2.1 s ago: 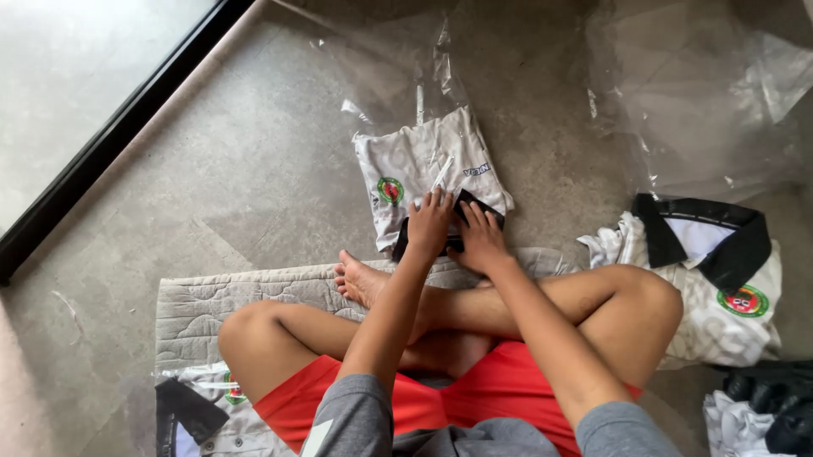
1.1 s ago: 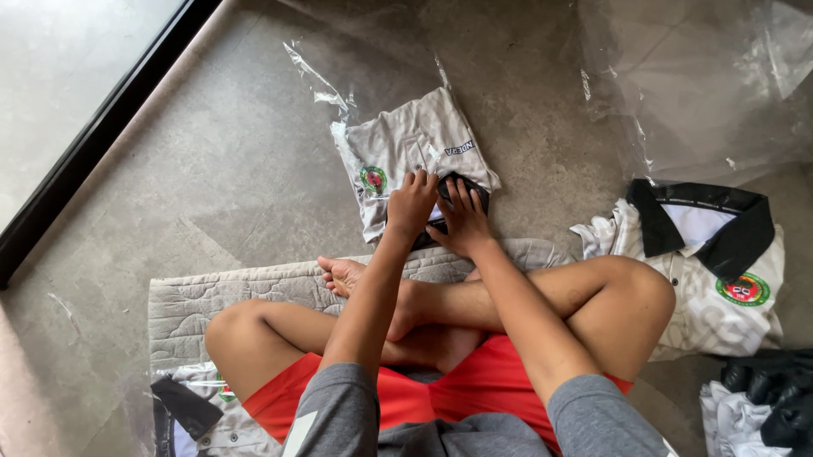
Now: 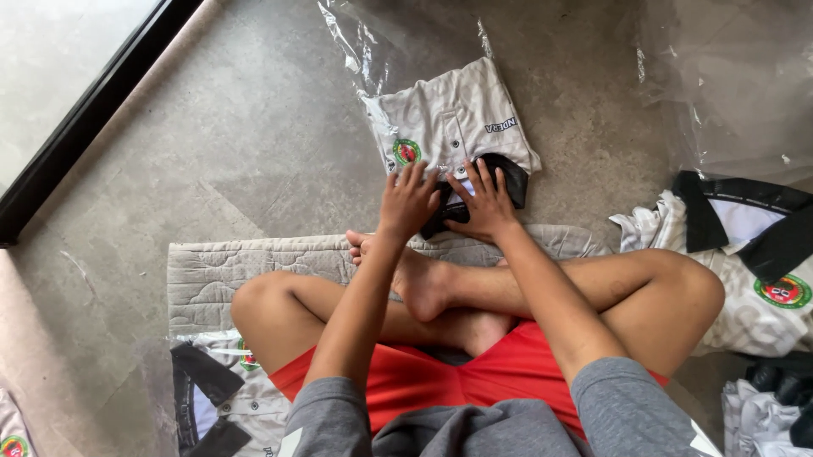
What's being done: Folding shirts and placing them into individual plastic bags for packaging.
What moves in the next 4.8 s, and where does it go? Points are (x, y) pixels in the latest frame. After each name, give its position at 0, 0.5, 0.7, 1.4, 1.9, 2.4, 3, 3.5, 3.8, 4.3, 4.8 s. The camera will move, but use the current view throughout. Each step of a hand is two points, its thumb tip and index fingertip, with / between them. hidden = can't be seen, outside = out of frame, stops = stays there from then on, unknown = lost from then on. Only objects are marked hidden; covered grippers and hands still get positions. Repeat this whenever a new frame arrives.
folded white polo shirt with black collar: (452, 137) (450, 132) (452, 130) (441, 107) (439, 110) (437, 110) (436, 110) (436, 106) (431, 96) (420, 89) (437, 103)
clear plastic bag: (422, 79) (422, 75) (422, 76) (419, 65) (421, 79) (416, 82) (413, 82) (414, 76) (412, 74) (404, 70) (402, 58)
left hand: (436, 193)/(436, 170) (452, 179)/(454, 170) (452, 178)/(452, 174) (447, 151)/(450, 146) (382, 168)/(378, 169) (394, 172)/(390, 159) (388, 167)/(387, 163) (392, 167)/(391, 162) (388, 162)/(388, 157) (411, 169)/(381, 145) (415, 189)/(400, 163)
right hand: (447, 225)/(450, 175) (452, 225)/(462, 182) (454, 221)/(461, 178) (442, 189)/(451, 147) (424, 210)/(412, 159) (431, 207)/(417, 160) (430, 207)/(416, 160) (431, 202)/(416, 155) (427, 189)/(410, 143) (436, 157)/(448, 109) (450, 173)/(463, 130)

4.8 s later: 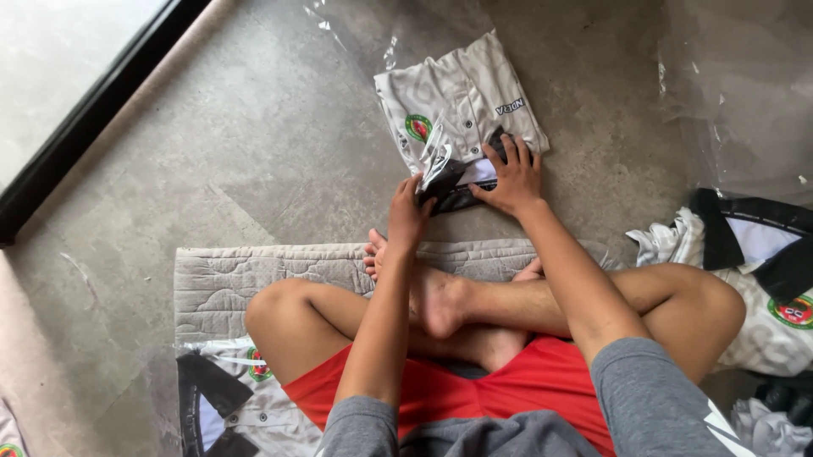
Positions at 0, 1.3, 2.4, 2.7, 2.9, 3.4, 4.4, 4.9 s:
folded white polo shirt with black collar: (462, 117) (491, 170) (494, 163) (491, 147) (494, 141) (490, 131) (495, 153) (486, 150)
clear plastic bag: (432, 70) (479, 107) (480, 103) (483, 97) (483, 96) (477, 89) (489, 112) (483, 111)
left hand: (435, 202)/(422, 175) (464, 246)/(459, 210) (535, 202)/(527, 162) (529, 176)/(522, 139) (529, 172)/(521, 135) (525, 178)/(506, 140) (441, 219)/(428, 204) (434, 213)/(429, 218)
right hand: (470, 187)/(485, 145) (557, 212)/(560, 211) (563, 204)/(561, 212) (560, 202)/(558, 210) (561, 201)/(559, 208) (556, 200)/(556, 206) (493, 252)/(501, 246) (456, 221)/(461, 182)

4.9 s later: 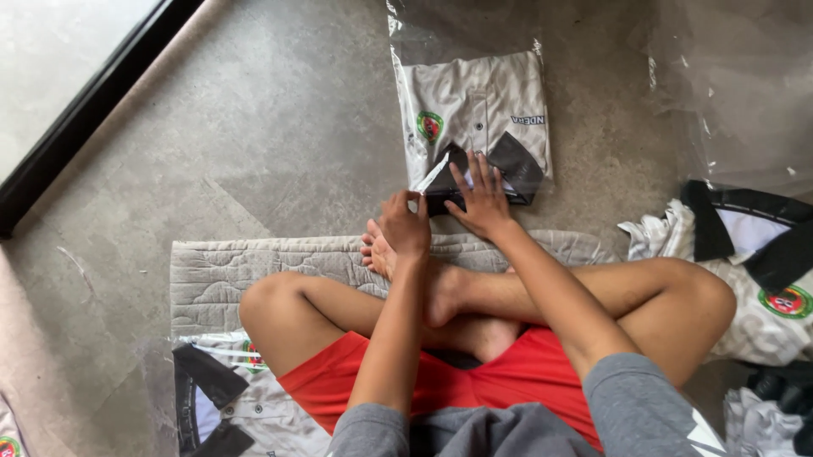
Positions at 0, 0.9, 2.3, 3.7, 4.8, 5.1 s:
folded white polo shirt with black collar: (475, 129) (469, 77) (470, 53) (497, 109) (497, 90) (507, 89)
clear plastic bag: (470, 89) (468, 85) (472, 82) (487, 125) (457, 113) (458, 116)
left hand: (424, 195)/(419, 200) (427, 187)/(424, 192) (410, 182)/(415, 192) (484, 246)/(468, 218) (523, 128)/(499, 117) (504, 116)/(492, 114)
right hand: (448, 203)/(452, 165) (448, 158)/(447, 117) (545, 170)/(547, 168) (537, 176)/(552, 158) (501, 156)/(493, 154) (500, 156)/(494, 153)

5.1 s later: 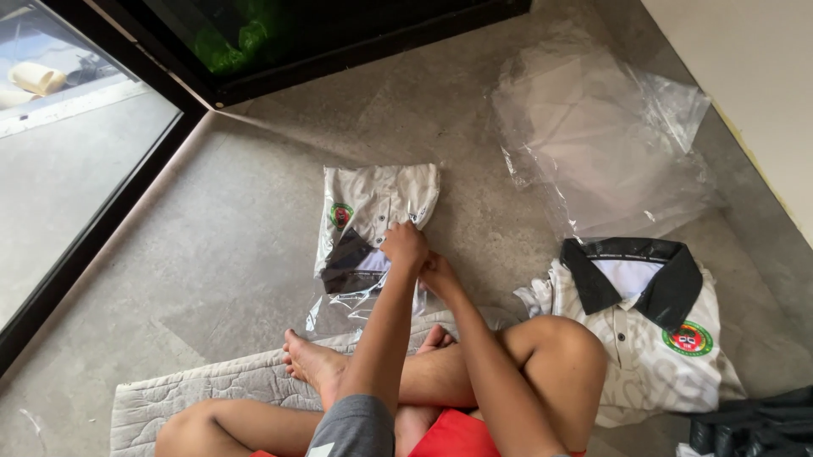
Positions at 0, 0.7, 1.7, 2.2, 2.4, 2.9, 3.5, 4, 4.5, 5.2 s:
folded white polo shirt with black collar: (379, 225) (375, 228) (252, 296) (252, 296) (252, 296) (252, 296) (252, 296) (252, 296) (273, 297) (308, 273)
clear plastic bag: (375, 241) (399, 240) (367, 246) (372, 232) (367, 224) (362, 226) (380, 243) (385, 240) (371, 247) (372, 237)
left hand: (416, 234)/(409, 232) (349, 248)/(347, 252) (318, 310)/(307, 291) (336, 299)/(334, 290) (320, 288)/(321, 288) (312, 281)/(322, 284) (324, 286)/(331, 291) (320, 287)/(303, 281) (370, 303)/(367, 296) (356, 298)/(335, 283)
right hand: (416, 269)/(412, 267) (456, 242)/(468, 239) (455, 268)/(456, 248) (446, 264)/(446, 259) (442, 261)/(442, 256) (443, 256)/(441, 255) (458, 260)/(460, 261) (455, 262)/(458, 262) (421, 273)/(425, 258) (429, 263)/(432, 257)

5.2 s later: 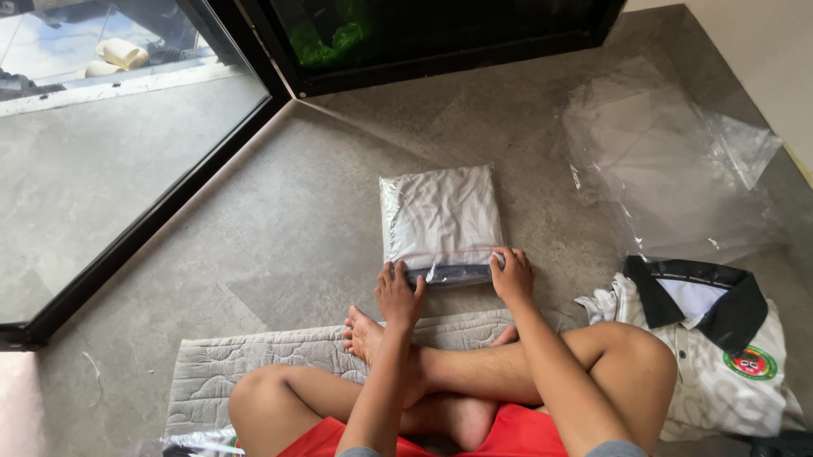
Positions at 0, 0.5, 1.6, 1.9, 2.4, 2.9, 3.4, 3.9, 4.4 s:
folded white polo shirt with black collar: (441, 226) (454, 217) (445, 201) (446, 189) (457, 208) (459, 218) (460, 205) (468, 216) (481, 224)
clear plastic bag: (441, 226) (444, 223) (435, 226) (437, 221) (448, 227) (446, 230) (442, 224) (446, 232) (459, 245)
left hand: (422, 280)/(401, 264) (421, 277)/(402, 261) (432, 274)/(427, 256) (430, 276)/(426, 253) (428, 280)/(412, 255) (413, 301)/(413, 263) (411, 276)/(407, 258) (394, 285)/(404, 261) (407, 261)/(395, 251)
right hand: (491, 258)/(492, 253) (458, 270)/(465, 255) (461, 271)/(468, 250) (437, 276)/(442, 262) (483, 262)/(487, 253) (489, 301)/(483, 259) (496, 283)/(485, 258) (493, 288)/(493, 259) (517, 249)/(522, 250)

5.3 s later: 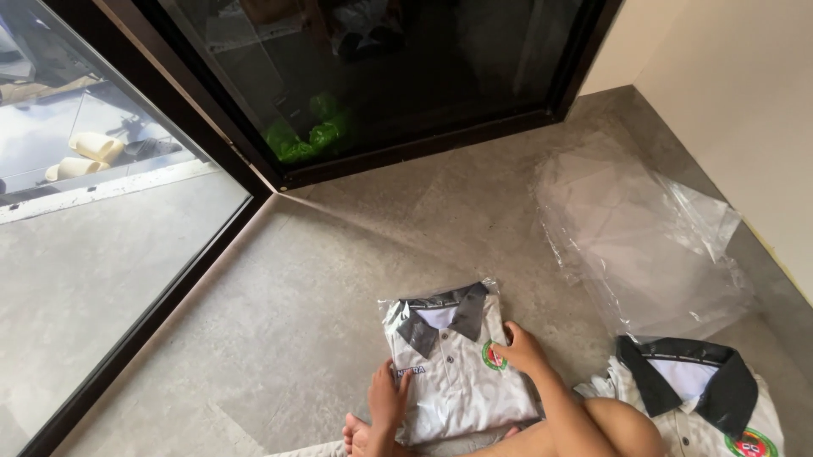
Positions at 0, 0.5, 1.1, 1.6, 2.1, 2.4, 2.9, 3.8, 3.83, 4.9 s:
folded white polo shirt with black collar: (455, 362) (440, 348) (440, 333) (442, 336) (445, 352) (442, 348) (445, 338) (450, 348) (450, 349) (396, 348)
clear plastic bag: (455, 359) (440, 346) (440, 330) (441, 333) (445, 349) (442, 345) (445, 335) (450, 346) (450, 346) (395, 345)
left hand: (410, 374)/(393, 360) (406, 379)/(392, 360) (408, 392)/(387, 383) (434, 392)/(390, 388) (466, 403)/(444, 385) (446, 387)/(419, 378) (409, 352)/(386, 354) (405, 347)/(396, 352) (404, 348)/(395, 352) (344, 395)/(331, 371)
right hand: (495, 349)/(502, 332) (465, 355)/(463, 329) (485, 359)/(495, 337) (466, 385)/(476, 362) (469, 402)/(472, 388) (472, 382)/(475, 361) (466, 349)/(478, 327) (486, 342)/(500, 332) (485, 341)/(500, 330) (449, 343)/(454, 311)

